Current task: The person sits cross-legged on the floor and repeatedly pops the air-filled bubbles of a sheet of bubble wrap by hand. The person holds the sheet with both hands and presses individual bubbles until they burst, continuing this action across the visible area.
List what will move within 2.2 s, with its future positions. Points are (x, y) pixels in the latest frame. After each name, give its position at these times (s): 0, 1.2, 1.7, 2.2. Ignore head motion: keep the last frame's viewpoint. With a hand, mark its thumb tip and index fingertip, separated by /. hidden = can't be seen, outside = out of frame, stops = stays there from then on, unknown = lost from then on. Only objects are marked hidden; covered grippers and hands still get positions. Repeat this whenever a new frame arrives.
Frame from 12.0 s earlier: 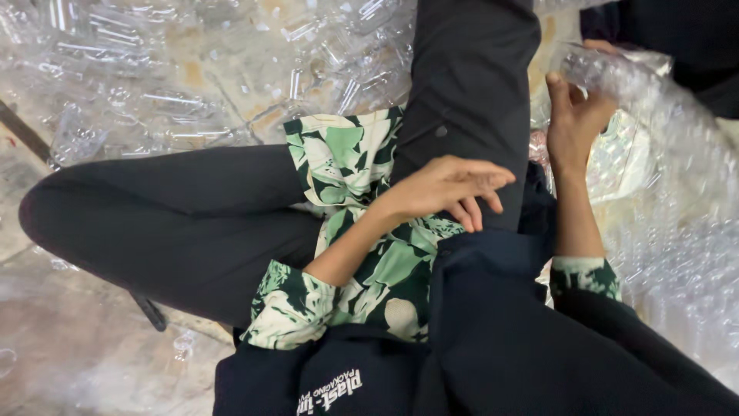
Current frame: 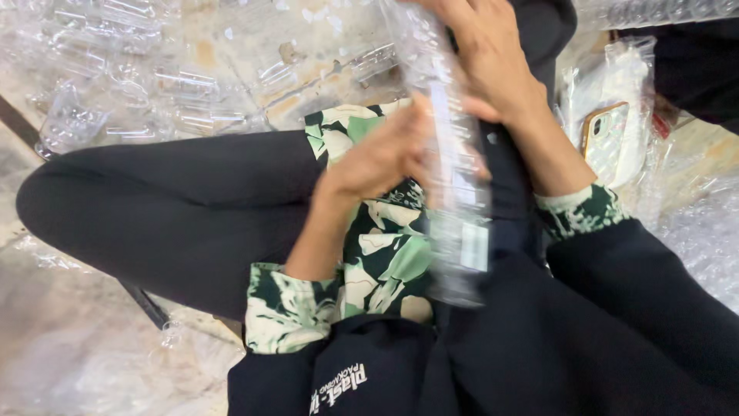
long stack of clear plastic trays: (447, 150) (650, 79) (676, 39) (651, 30)
left hand: (425, 113)/(481, 111) (587, 166)/(611, 92) (630, 119)/(674, 40) (626, 101)/(664, 32)
right hand: (427, 35)/(423, 3) (552, 67)/(541, 70) unknown

